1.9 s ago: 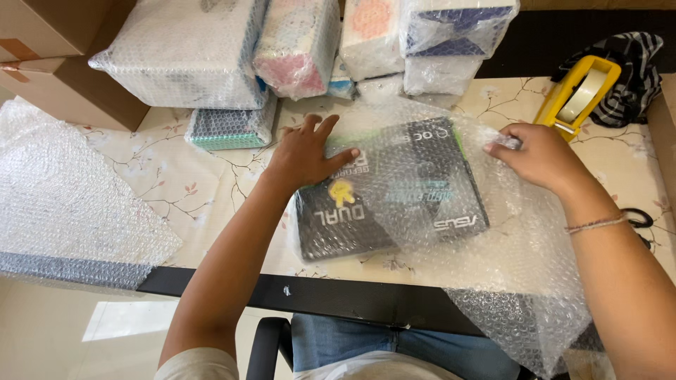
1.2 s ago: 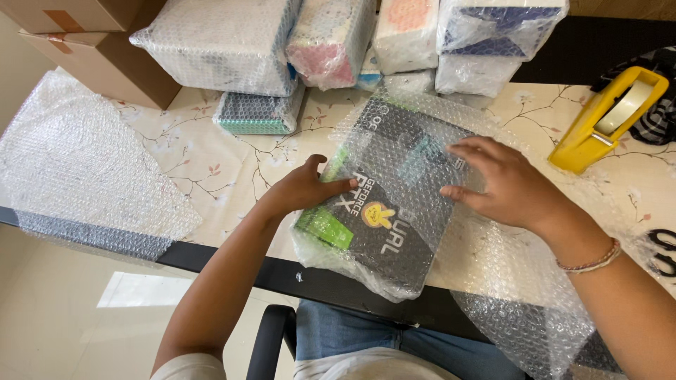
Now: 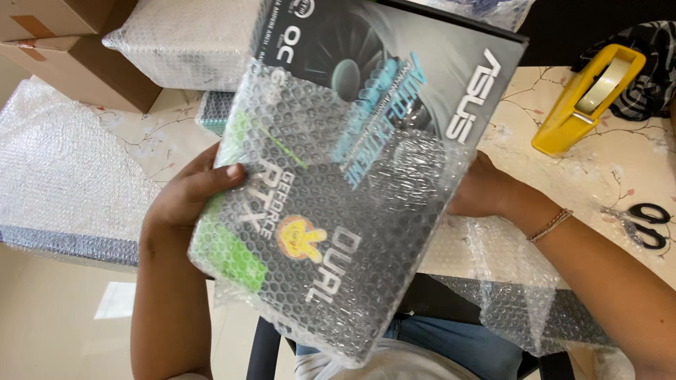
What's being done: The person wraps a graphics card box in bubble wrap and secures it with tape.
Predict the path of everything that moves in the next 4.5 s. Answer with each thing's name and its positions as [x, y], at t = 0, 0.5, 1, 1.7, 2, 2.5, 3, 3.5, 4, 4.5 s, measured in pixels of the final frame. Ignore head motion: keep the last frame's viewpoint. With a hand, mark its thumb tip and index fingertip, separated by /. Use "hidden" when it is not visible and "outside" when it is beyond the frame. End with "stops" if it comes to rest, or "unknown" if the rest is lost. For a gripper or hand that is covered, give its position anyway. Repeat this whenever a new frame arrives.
ASUS graphics card box: [354, 174] [334, 199] [359, 237] [371, 244] [367, 244] [352, 217] [361, 219] [361, 219] [356, 220] [354, 219]
bubble wrap sheet: [507, 248] [497, 253] [492, 242] [489, 238] [489, 237] [486, 229] [482, 226] [476, 219] [468, 217] [465, 218]
left hand: [246, 174]/[262, 142] [221, 193]/[233, 176] [295, 211]/[299, 199] [303, 218]/[310, 199] [317, 207]/[308, 187] [306, 165]/[299, 153] [327, 140]/[314, 145] [327, 130]/[322, 140] [313, 103]/[310, 106] [367, 177]/[368, 152]
right hand: [439, 206]/[436, 186] [437, 184]/[433, 165] [441, 151]/[451, 112] [450, 138]/[439, 111] [445, 133]/[441, 123] [463, 134]/[465, 137] [459, 132]/[450, 102] [426, 107]/[441, 88] [394, 164]/[410, 150] [397, 115]/[365, 88]

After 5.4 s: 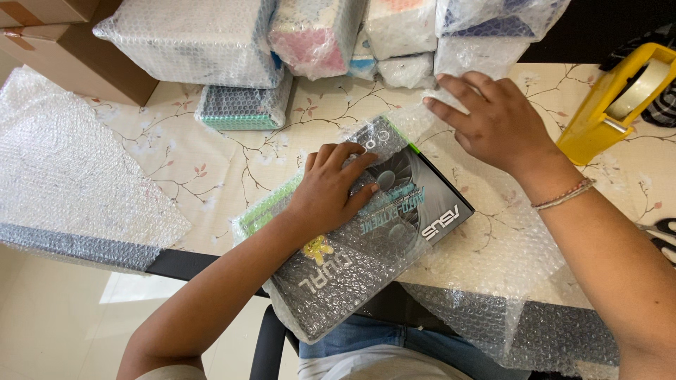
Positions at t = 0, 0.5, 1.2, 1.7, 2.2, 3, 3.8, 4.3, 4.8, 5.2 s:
bubble wrap sheet: [491, 232] [484, 229] [484, 229] [485, 230] [500, 224] [506, 231] [499, 232] [485, 243] [470, 243] [474, 247]
left hand: [375, 184]/[377, 156] [364, 195]/[359, 158] [364, 197]/[361, 160] [365, 196]/[362, 162] [367, 198]/[364, 163] [368, 201]/[367, 168] [367, 199]/[366, 169] [360, 199]/[354, 171] [361, 200]/[355, 188] [367, 202]/[363, 174]
right hand: [461, 123]/[430, 103] [447, 122]/[421, 112] [441, 112]/[440, 109] [444, 92]/[450, 83] [579, 95]/[580, 94] [629, 118]/[624, 116] [568, 138]/[563, 140] [382, 173]/[378, 172] [373, 171]/[375, 170] [372, 172]/[380, 152]

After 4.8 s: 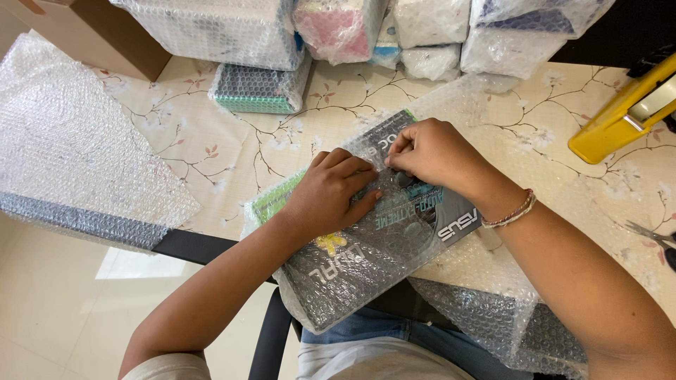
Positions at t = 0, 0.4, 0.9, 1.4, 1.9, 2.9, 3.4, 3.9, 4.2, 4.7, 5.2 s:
ASUS graphics card box: [364, 220] [365, 221] [373, 219] [372, 219] [372, 219] [372, 219] [372, 219] [377, 220] [390, 238] [490, 232] [500, 225]
bubble wrap sheet: [491, 243] [494, 246] [508, 243] [517, 246] [541, 252] [494, 161] [412, 133] [413, 158] [394, 153] [431, 176] [394, 225]
left hand: [380, 191]/[374, 178] [386, 194]/[383, 165] [393, 214]/[387, 167] [437, 349]/[480, 318] [454, 320]/[496, 299] [514, 214]/[509, 171] [328, 113]/[305, 136] [321, 142]/[321, 148] [307, 188]/[313, 189] [372, 250]/[396, 240] outside/[472, 379]
right hand: [392, 162]/[394, 162] [392, 163]/[400, 143] [495, 229]/[493, 195] [615, 281]/[656, 257] outside/[668, 314] [616, 84]/outside [487, 206]/[486, 181] [469, 234]/[476, 225] [471, 217]/[490, 194] [528, 169]/[522, 147] [498, 166]/[517, 133]

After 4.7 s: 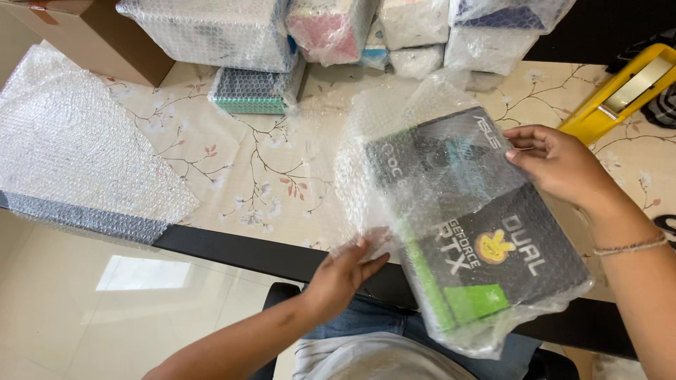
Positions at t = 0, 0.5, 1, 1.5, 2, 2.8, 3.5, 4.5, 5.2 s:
ASUS graphics card box: [475, 222] [483, 213] [489, 211] [487, 210] [485, 212] [486, 204] [486, 190] [519, 183] [479, 186]
bubble wrap sheet: [417, 169] [382, 214] [390, 199] [390, 197] [392, 198] [389, 197] [402, 164] [395, 149] [379, 176]
left hand: [362, 240]/[386, 231] [428, 376]/[459, 359] [430, 275]/[437, 274] [442, 310]/[435, 287] [443, 315]/[446, 279] [454, 323]/[445, 275] [482, 222]/[500, 211] [520, 131]/[539, 126] [450, 113]/[456, 113]
right hand: [509, 159]/[502, 139] [479, 157]/[496, 126] [486, 182]/[493, 157] [487, 182]/[492, 161] [505, 207]/[504, 167] [479, 284]/[467, 231] [560, 266]/[532, 136] [535, 183]/[540, 61] [485, 120]/[486, 114]

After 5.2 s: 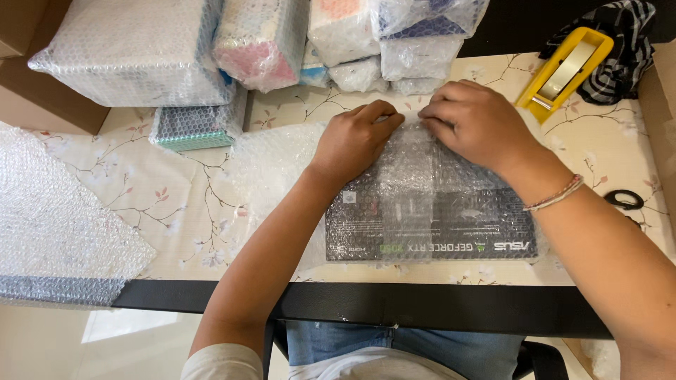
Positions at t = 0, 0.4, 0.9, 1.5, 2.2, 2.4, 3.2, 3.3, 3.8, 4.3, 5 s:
bubble wrap sheet: [333, 195] [333, 198] [336, 199] [333, 194] [333, 196] [332, 198] [330, 200] [328, 200] [329, 200] [330, 200] [329, 222]
left hand: [390, 124]/[396, 122] [379, 135]/[384, 138] [403, 167]/[400, 143] [401, 169]/[403, 141] [401, 170]/[404, 143] [401, 170]/[404, 144] [400, 170]/[401, 148] [400, 170]/[401, 148] [398, 172]/[401, 148] [397, 171]/[401, 147] [356, 161]/[352, 142]
right hand: [426, 124]/[426, 118] [425, 140]/[424, 142] [459, 134]/[459, 129] [553, 92]/[548, 94] [538, 110]/[537, 109] [519, 124]/[516, 123] [420, 142]/[416, 145] [421, 141]/[418, 143] [420, 143]/[431, 136] [419, 149]/[427, 133] [512, 192]/[542, 163]

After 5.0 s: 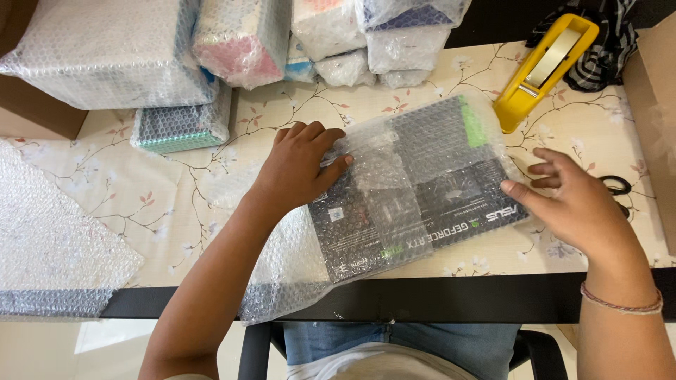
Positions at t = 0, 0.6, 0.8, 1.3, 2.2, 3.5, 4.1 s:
ASUS graphics card box: [412, 188] [408, 192] [405, 183] [415, 187] [421, 180] [440, 108] [497, 81]
bubble wrap sheet: [322, 222] [326, 238] [340, 256] [362, 274] [406, 273] outside outside
left hand: [347, 159]/[342, 138] [328, 185]/[326, 147] [326, 207]/[322, 162] [292, 230]/[328, 216] [328, 254]/[337, 214] [347, 54]/outside [403, 68]/outside
right hand: [505, 183]/[534, 153] [418, 285]/[427, 227] [446, 252]/[433, 210] [442, 315]/[437, 250] [493, 271]/[456, 263] [584, 40]/outside outside

